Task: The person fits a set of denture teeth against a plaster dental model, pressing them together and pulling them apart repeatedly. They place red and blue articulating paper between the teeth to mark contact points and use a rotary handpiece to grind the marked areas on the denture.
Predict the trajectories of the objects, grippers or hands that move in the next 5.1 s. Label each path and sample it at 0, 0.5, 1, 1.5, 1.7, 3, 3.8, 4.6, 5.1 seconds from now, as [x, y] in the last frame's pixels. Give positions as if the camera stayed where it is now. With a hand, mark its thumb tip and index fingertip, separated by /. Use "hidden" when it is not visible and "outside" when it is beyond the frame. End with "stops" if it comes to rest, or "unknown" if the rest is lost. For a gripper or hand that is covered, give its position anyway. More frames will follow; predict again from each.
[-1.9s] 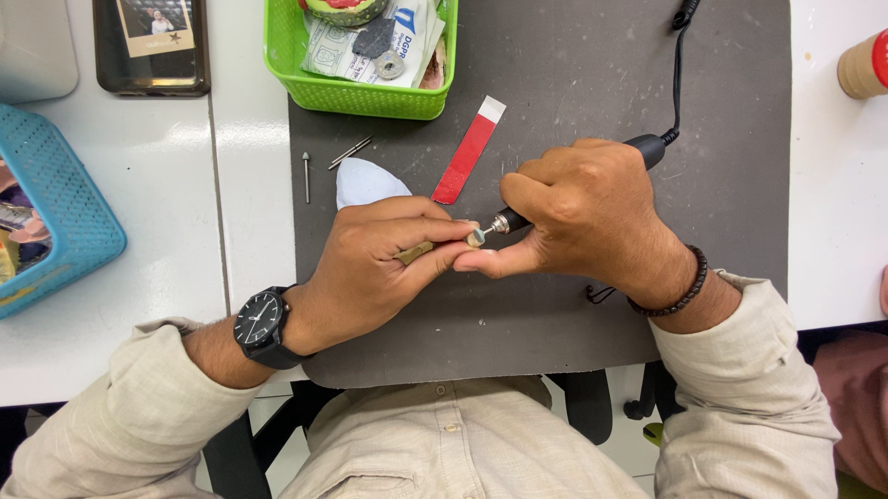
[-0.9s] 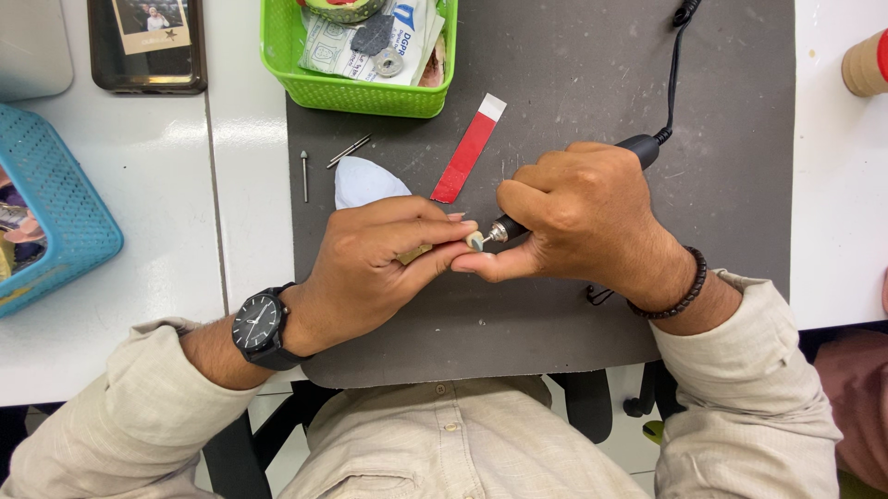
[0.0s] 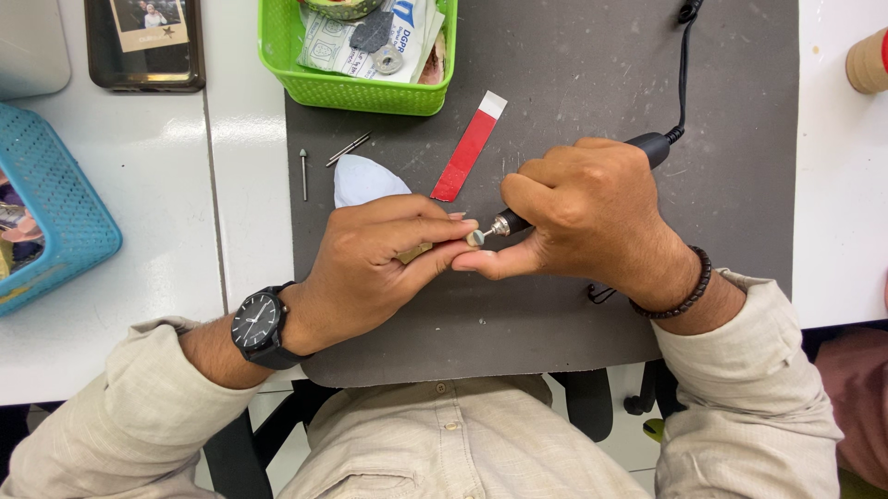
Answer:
black rotary handpiece: [590, 180] [588, 181] [588, 120] [579, 106] [624, 119] stops
small ivory denture tooth: [475, 238] [475, 239] [472, 229] [470, 224] [468, 221] [430, 232] hidden hidden hidden
yellow lower dental arch model: [413, 252] [413, 252] [413, 252] [413, 252] [413, 252] [413, 252] [398, 250] [414, 248] [465, 234]
left hand: [464, 254]/[471, 223] [465, 254]/[472, 223] [464, 247]/[471, 215] [463, 241]/[468, 211] [463, 238]/[467, 210] [400, 115]/[401, 111] [408, 123]/[408, 125] [447, 201]/[432, 143] [456, 251]/[464, 222]
right hand: [459, 263]/[556, 220] [451, 266]/[552, 220] [541, 147]/[584, 128] [537, 125]/[549, 98] [501, 206]/[477, 203] [438, 238]/[470, 222] [428, 259]/[415, 235] [448, 263]/[437, 242] [489, 247]/[484, 222]

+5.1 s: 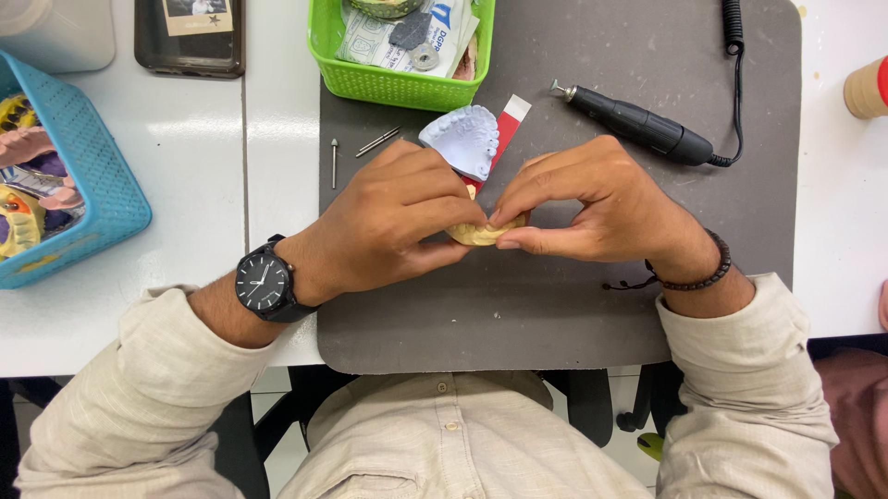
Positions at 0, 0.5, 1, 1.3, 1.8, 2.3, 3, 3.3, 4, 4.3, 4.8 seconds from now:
yellow lower dental arch model: [480, 233] [482, 217] [485, 222] [475, 243] [466, 254] [415, 212] stops
pale blue plaster dental model: [462, 140] [462, 140] [462, 140] [462, 140] [454, 140] [461, 161] [374, 109] [389, 109] [368, 90] [415, 131] [383, 150]
red and blue articulating paper strip: [504, 134] [504, 134] [504, 134] [504, 134] [504, 134] [504, 134] [504, 134] [504, 134] [504, 134] [480, 162] [556, 256]
left hand: [468, 250]/[480, 221] [463, 234]/[472, 201] [463, 240]/[484, 210] [462, 256]/[467, 246] [440, 311]/[449, 273] [453, 177]/[471, 127] [361, 101]/[373, 71] [380, 99]/[401, 62] [314, 46]/[387, 26] [416, 154]/[421, 50] [395, 200]/[396, 110]
right hand: [503, 247]/[500, 222] [487, 240]/[498, 202] [502, 243]/[523, 185] [522, 128]/[512, 94] [461, 150]/[482, 125] [480, 148]/[480, 122] outside outside [500, 134]/[494, 94] [509, 117]/[508, 86] [553, 213]/[539, 194]

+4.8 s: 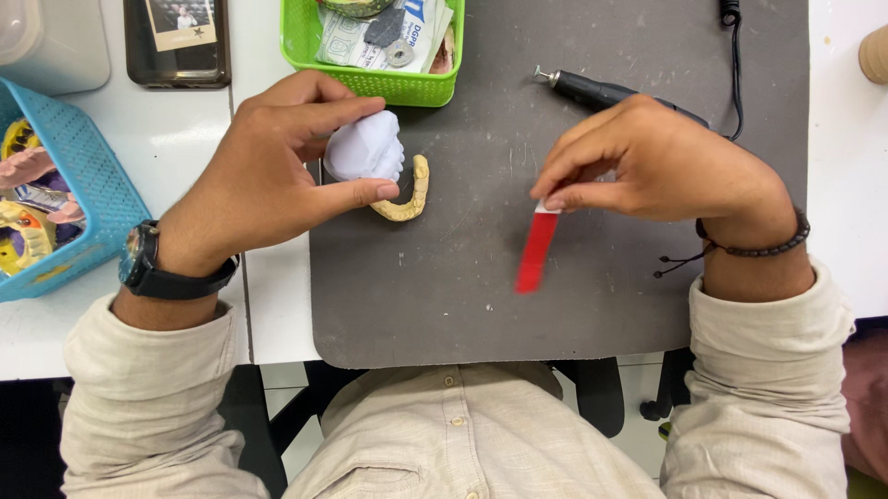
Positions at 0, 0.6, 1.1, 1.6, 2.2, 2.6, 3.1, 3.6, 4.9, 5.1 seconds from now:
pale blue plaster dental model: [365, 148] [364, 139] [363, 141] [354, 123] [370, 147] [383, 178] [386, 185] [393, 188] [388, 185] [387, 178]
red and blue articulating paper strip: [537, 247] [497, 242] [465, 203] [460, 163] [455, 180] [468, 192] [468, 198] [467, 201] [463, 191] [462, 188]
left hand: [389, 196]/[385, 107] [382, 178]/[368, 93] [385, 180]/[372, 96] [384, 163]/[361, 76] [389, 196]/[381, 109] [404, 224]/[407, 144] [403, 230]/[410, 154] [394, 235]/[413, 170] [380, 227]/[397, 161] [381, 214]/[400, 168]
right hand: [550, 202]/[536, 183] [532, 205]/[513, 197] [509, 190]/[500, 179] [509, 168]/[512, 168] [493, 186]/[490, 174] [492, 199]/[495, 192] [493, 203]/[496, 195] [488, 207]/[491, 194] [482, 182]/[499, 139] [474, 163]/[493, 126]

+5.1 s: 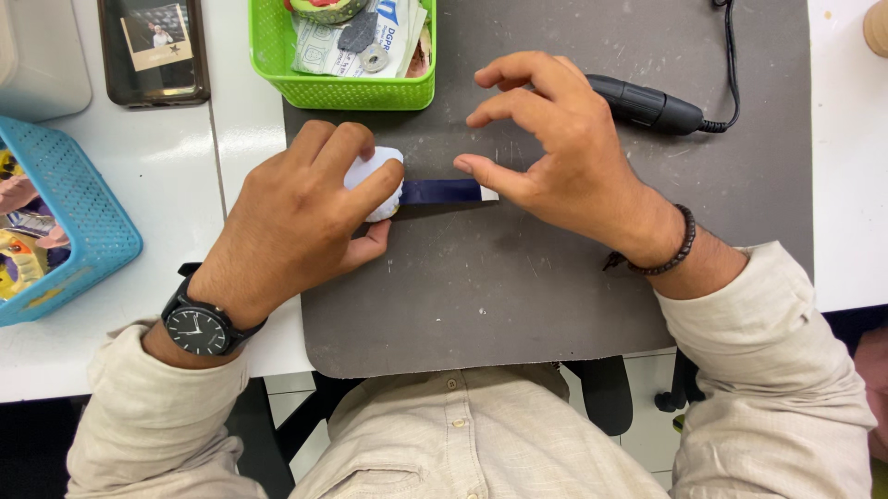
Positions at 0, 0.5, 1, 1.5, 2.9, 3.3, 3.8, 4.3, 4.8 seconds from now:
yellow lower dental arch model: hidden [373, 168] [415, 185] [441, 182] [448, 180] [428, 179] [457, 177] stops
pale blue plaster dental model: [375, 183] [364, 134] [404, 161] [417, 152] [426, 147] [415, 149] [432, 143] [441, 142] [434, 150]
red and blue articulating paper strip: [445, 191] [429, 138] [459, 88] [472, 54] [475, 43] [495, 72] [473, 31] [535, 37] [504, 37]
left hand: [374, 218]/[389, 172] [370, 188]/[368, 128] [426, 200]/[409, 134] [405, 195]/[409, 115] [414, 211]/[409, 126] [438, 208]/[405, 115] [413, 193]/[412, 114] [419, 184]/[428, 109] [416, 199]/[419, 119]
right hand: [465, 162]/[481, 124] [456, 182]/[467, 153] [426, 228]/[419, 187] [447, 225]/[457, 180] [458, 214]/[457, 190] [437, 212]/[432, 197] [453, 215]/[463, 177] [468, 218]/[471, 176] [468, 225]/[468, 201]

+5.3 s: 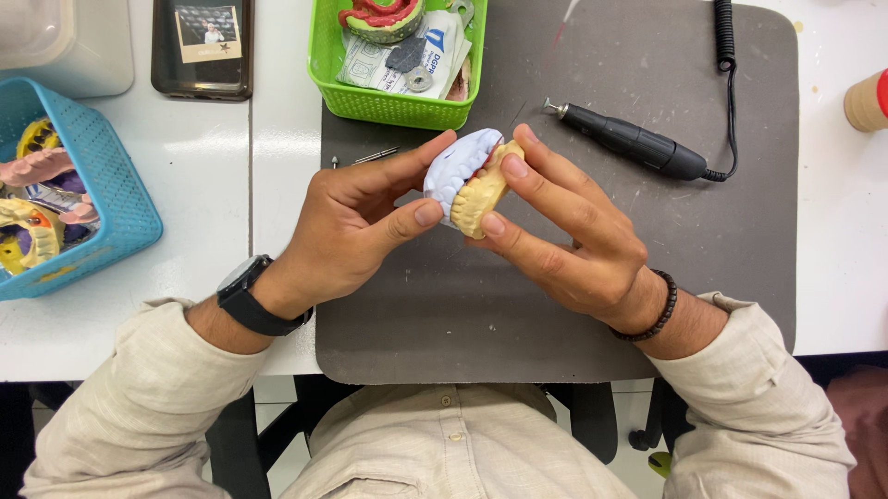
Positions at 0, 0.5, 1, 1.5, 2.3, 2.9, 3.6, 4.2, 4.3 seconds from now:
yellow lower dental arch model: [479, 195] [486, 205] [483, 210] [485, 208] [485, 207] [484, 193] [497, 215] [493, 231] [493, 232]
pale blue plaster dental model: [458, 168] [460, 179] [457, 185] [461, 179] [462, 179] [453, 182] [466, 189] [465, 200] [465, 200]
red and blue articulating paper strip: [536, 76] [542, 90] [550, 83] [545, 86] [547, 88] [511, 86] [553, 104] [569, 120] [566, 118]
left hand: [436, 214]/[447, 139] [439, 232]/[451, 151] [437, 234]/[449, 153] [441, 229]/[449, 148] [442, 225]/[453, 145] [445, 204]/[452, 147] [453, 246]/[458, 156] [446, 262]/[456, 172] [448, 263]/[456, 170]
right hand: [477, 243]/[485, 222] [480, 249]/[488, 232] [482, 263]/[489, 236] [483, 257]/[490, 233] [480, 253]/[487, 227] [476, 252]/[497, 184] [499, 254]/[496, 241] [503, 268]/[494, 257] [506, 268]/[492, 256]

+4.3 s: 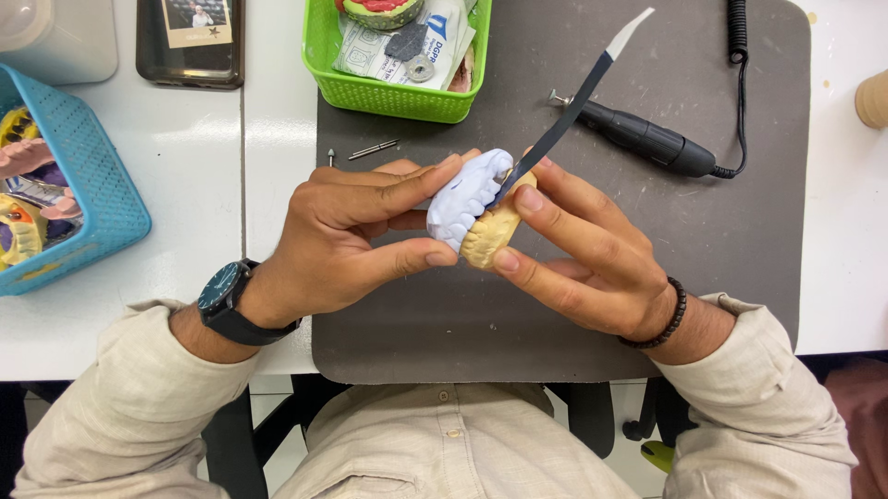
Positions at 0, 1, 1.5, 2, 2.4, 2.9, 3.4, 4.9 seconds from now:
yellow lower dental arch model: [494, 227] [532, 275] [498, 327] [489, 318] [488, 326] [483, 332] [448, 202] [514, 162]
pale blue plaster dental model: [466, 195] [489, 255] [489, 283] [484, 282] [485, 294] [480, 298] [434, 166] [398, 159]
red and blue articulating paper strip: [572, 111] [649, 312] [622, 354] [484, 244] [488, 259] [483, 259] [527, 160] [451, 131]
left hand: [447, 260]/[456, 164] [448, 332]/[479, 244] [480, 339]/[488, 244] [459, 320]/[490, 248] [455, 323]/[494, 264] [450, 331]/[485, 262] [441, 221]/[428, 126] [371, 112]/[422, 117]
right hand: [506, 264]/[493, 253] [511, 301]/[516, 316] [497, 345]/[491, 355] [511, 280]/[505, 216] [502, 293]/[497, 231] [493, 295]/[490, 228] [472, 255]/[517, 234] [521, 204]/[516, 110]

